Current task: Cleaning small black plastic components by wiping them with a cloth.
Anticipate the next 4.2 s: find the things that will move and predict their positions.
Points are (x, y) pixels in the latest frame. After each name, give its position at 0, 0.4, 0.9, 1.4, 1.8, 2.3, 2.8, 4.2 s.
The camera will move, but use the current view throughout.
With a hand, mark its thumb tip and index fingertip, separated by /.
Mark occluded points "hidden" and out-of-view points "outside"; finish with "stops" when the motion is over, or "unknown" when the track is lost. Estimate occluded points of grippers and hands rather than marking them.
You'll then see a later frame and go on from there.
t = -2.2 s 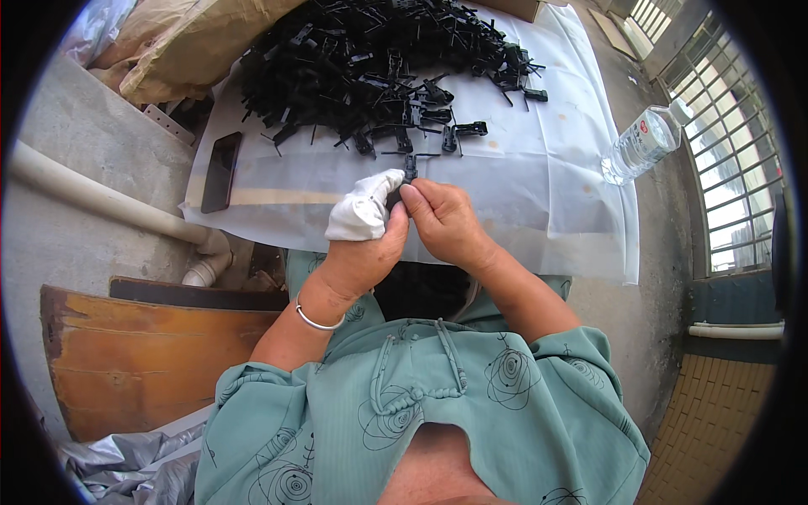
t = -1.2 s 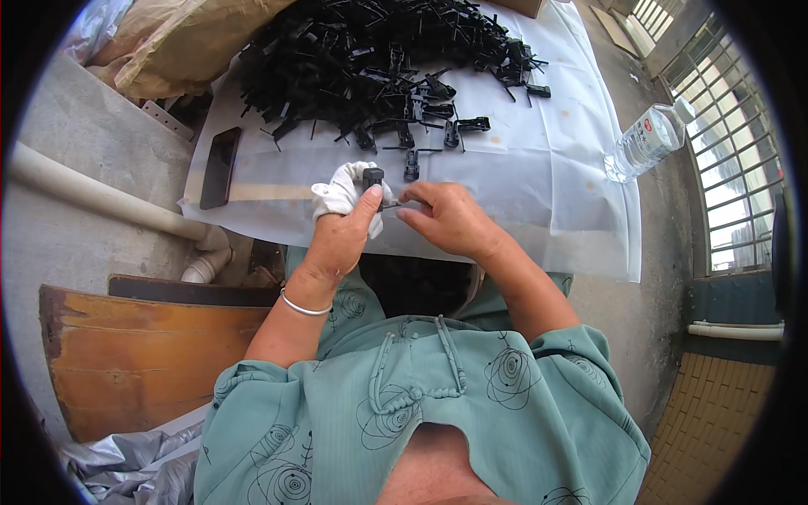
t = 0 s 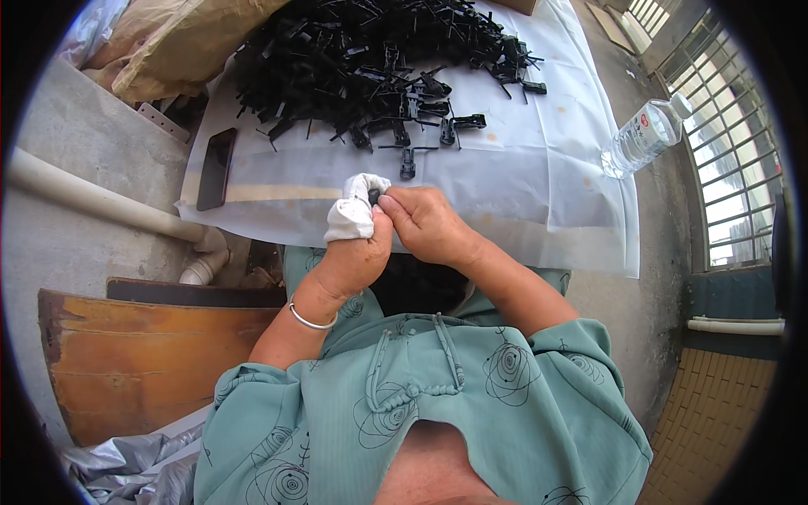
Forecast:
black plastic clip: (408, 163) (405, 163) (410, 195) (393, 191) (387, 195) (367, 181) (394, 201) hidden
black plastic clip: (468, 121) (468, 121) (468, 121) (468, 121) (468, 121) (468, 121) (468, 121) (423, 204)
left hand: (381, 211)/(388, 188) (372, 198)/(374, 178) (400, 214)/(407, 185) (395, 208)/(398, 184) (395, 205)/(390, 180) (374, 186)/(374, 159) (399, 213)/(412, 191) (419, 214)/(426, 177)
right hand: (380, 204)/(390, 214) (400, 174)/(423, 168) (414, 216)/(416, 189) (406, 186)/(418, 201) (392, 185)/(397, 203) (406, 210)/(408, 202) (398, 198)/(409, 203) (434, 216)/(433, 191)

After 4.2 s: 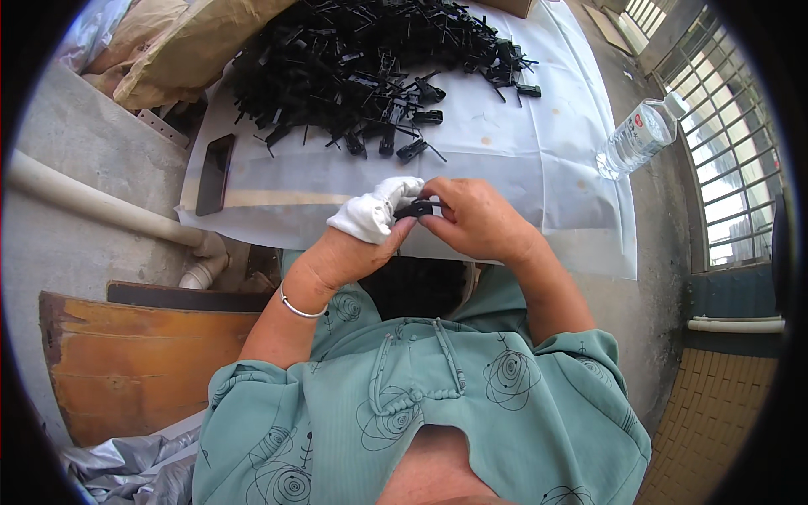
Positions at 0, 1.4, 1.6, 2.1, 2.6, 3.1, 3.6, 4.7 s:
black plastic clip: (415, 208) (378, 192) (383, 197) (385, 215) hidden hidden hidden hidden
black plastic clip: (412, 150) (412, 150) (412, 150) (412, 150) (420, 217) (419, 235) (401, 190) (381, 196)
left hand: (413, 218)/(420, 181) (385, 200)/(390, 168) (390, 207)/(400, 183) (386, 220)/(391, 199) (391, 196)/(401, 173) (414, 238)/(414, 194) (399, 207)/(403, 183) (379, 199)/(385, 172)
right hand: (428, 220)/(427, 195) (408, 209)/(408, 204) (400, 199)/(406, 205) (400, 206)/(408, 221) (456, 176)/(465, 179) (404, 216)/(406, 229) (408, 183)/(421, 189) (407, 202)/(410, 192)

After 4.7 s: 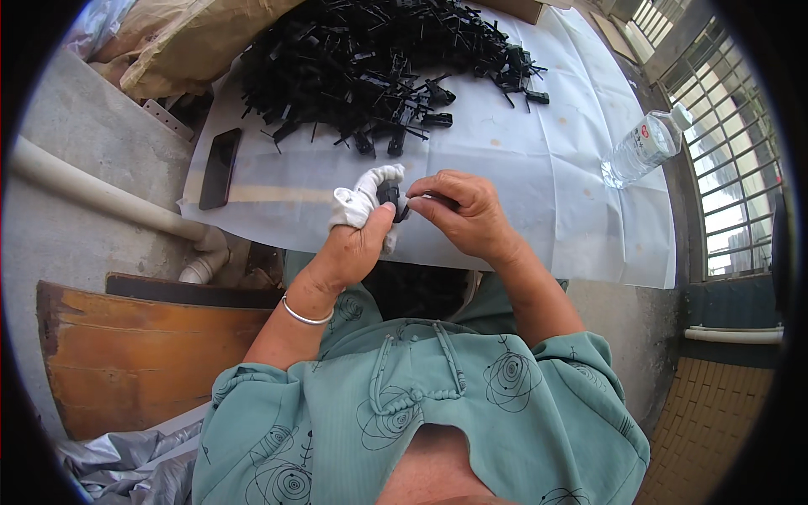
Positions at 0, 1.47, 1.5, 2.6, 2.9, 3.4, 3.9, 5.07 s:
black plastic clip: hidden (396, 183) (397, 183) (397, 191) (394, 196) (368, 180) (384, 197) hidden
left hand: (387, 199)/(393, 172) (367, 177)/(378, 170) (368, 174)/(378, 167) (406, 207)/(399, 180) (402, 213)/(399, 187) (377, 191)/(377, 166) (391, 208)/(397, 178) (391, 221)/(392, 189)
right hand: (415, 203)/(418, 193) (411, 212)/(411, 204) (409, 216)/(410, 207) (414, 190)/(418, 195) (402, 197)/(414, 212) (409, 213)/(408, 204) (398, 199)/(410, 201) (443, 137)/(452, 127)

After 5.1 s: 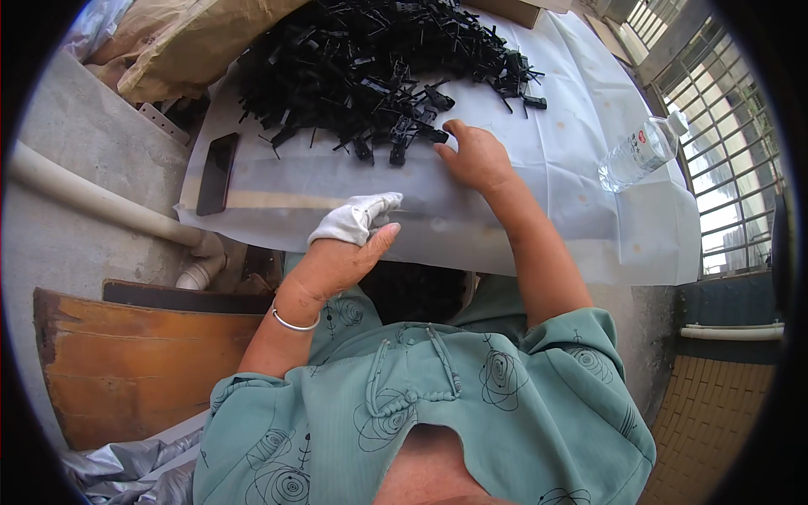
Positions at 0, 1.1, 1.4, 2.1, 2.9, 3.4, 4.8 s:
black plastic clip: (433, 134) (406, 184) (395, 191) (369, 184) (395, 207) hidden hidden
black plastic clip: hidden (426, 161) (429, 164) (437, 171) (437, 171) (430, 179) (368, 188)
left hand: (391, 227)/(390, 195) (399, 193)/(400, 168) (399, 208)/(399, 183) (380, 194)/(376, 168) (398, 220)/(403, 198) (390, 210)/(395, 202) (380, 197)/(378, 170)
right hand: (440, 142)/(449, 132) (404, 212)/(412, 199) (411, 185)/(425, 197) (412, 200)/(414, 206) (398, 214)/(406, 227) (453, 203)/(457, 198) (411, 217)/(412, 213)

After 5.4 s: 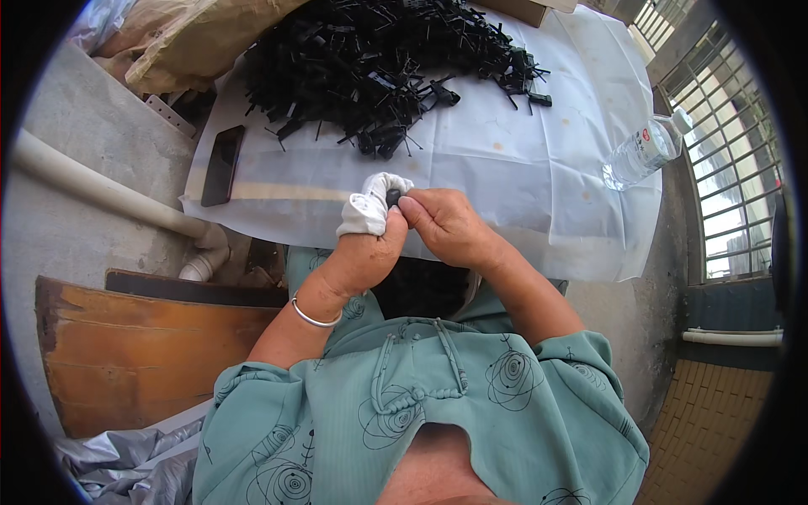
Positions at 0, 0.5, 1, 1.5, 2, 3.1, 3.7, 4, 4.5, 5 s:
black plastic clip: hidden hidden hidden (456, 145) (426, 225) (425, 229) (409, 231) (402, 238) (404, 232) (392, 223)
black plastic clip: hidden hidden hidden hidden hidden (437, 209) (418, 208) stops
left hand: (398, 210)/(405, 189) (393, 208)/(387, 185) (364, 167)/(356, 140) (402, 133)/(426, 89) (423, 236)/(436, 207) (416, 242)/(418, 215) (411, 243)/(410, 216) (403, 247)/(407, 222) (402, 241)/(401, 219) (397, 229)/(401, 206)
right hand: (401, 204)/(408, 215) (406, 157)/(421, 162) (404, 140)/(415, 139) (475, 150)/(480, 157) (445, 221)/(455, 229) (408, 250)/(425, 243) (412, 222)/(413, 239) (410, 237)/(409, 252) (415, 236)/(413, 245) (430, 250)/(429, 243)

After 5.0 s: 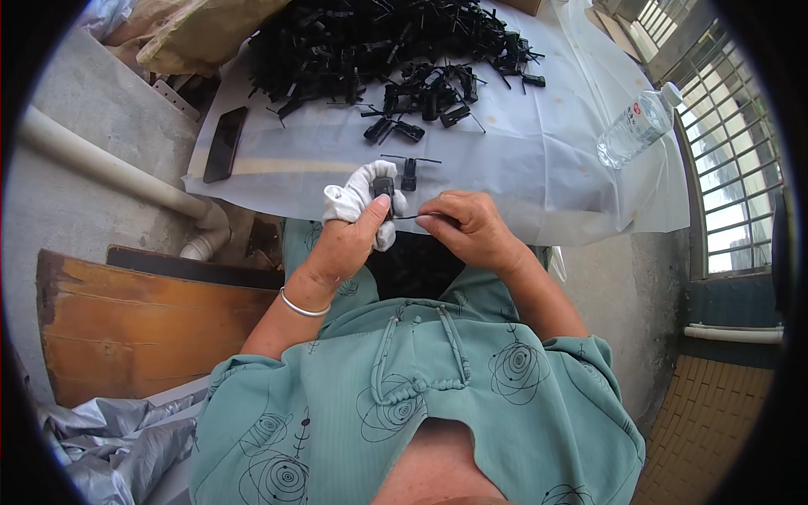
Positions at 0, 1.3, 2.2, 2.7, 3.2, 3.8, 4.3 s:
black plastic clip: (409, 174) (407, 171) (389, 183) (389, 187) (384, 185) (367, 175) (380, 186)
left hand: (389, 196)/(393, 176) (386, 221)/(389, 197) (387, 190)/(385, 173) (390, 205)/(387, 178) (387, 202)/(387, 182) (377, 185)/(373, 163) (386, 199)/(396, 177)
right hand: (422, 219)/(421, 212) (398, 183)/(432, 176) (390, 224)/(392, 197) (395, 192)/(404, 206) (391, 190)/(390, 212) (398, 190)/(400, 196) (395, 188)/(402, 192)

